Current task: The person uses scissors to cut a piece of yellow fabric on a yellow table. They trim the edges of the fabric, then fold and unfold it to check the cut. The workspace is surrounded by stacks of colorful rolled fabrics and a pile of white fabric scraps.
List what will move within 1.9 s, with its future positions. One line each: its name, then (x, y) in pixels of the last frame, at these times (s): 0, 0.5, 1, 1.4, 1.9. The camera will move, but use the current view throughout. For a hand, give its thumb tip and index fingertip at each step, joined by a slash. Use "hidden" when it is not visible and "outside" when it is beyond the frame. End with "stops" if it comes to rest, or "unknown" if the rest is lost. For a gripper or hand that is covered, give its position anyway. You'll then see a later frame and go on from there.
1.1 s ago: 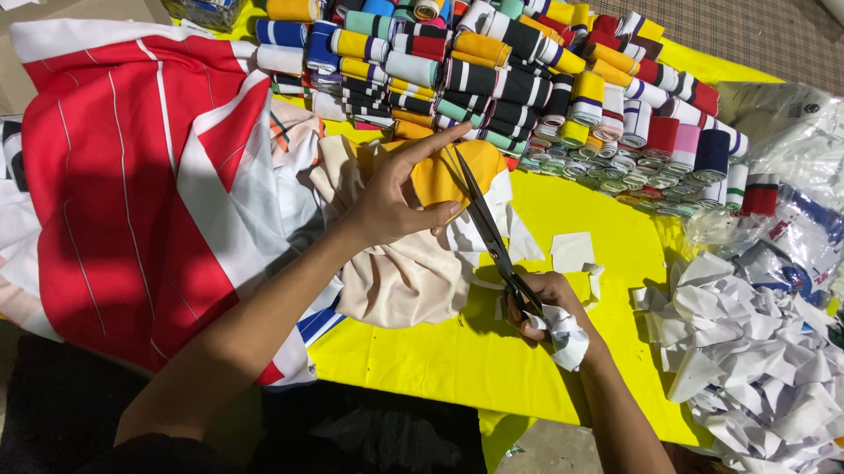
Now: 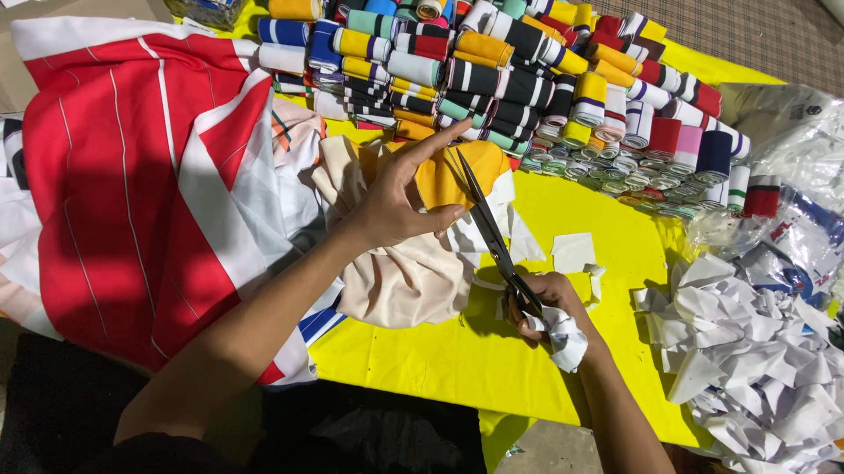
left hand: (455, 213)/(463, 119) (461, 186)/(460, 119) (466, 208)/(467, 123) stops
right hand: (501, 314)/(509, 315) (510, 316)/(524, 323) (511, 323)/(506, 317) (505, 313)/(506, 315) (503, 312)/(505, 304)

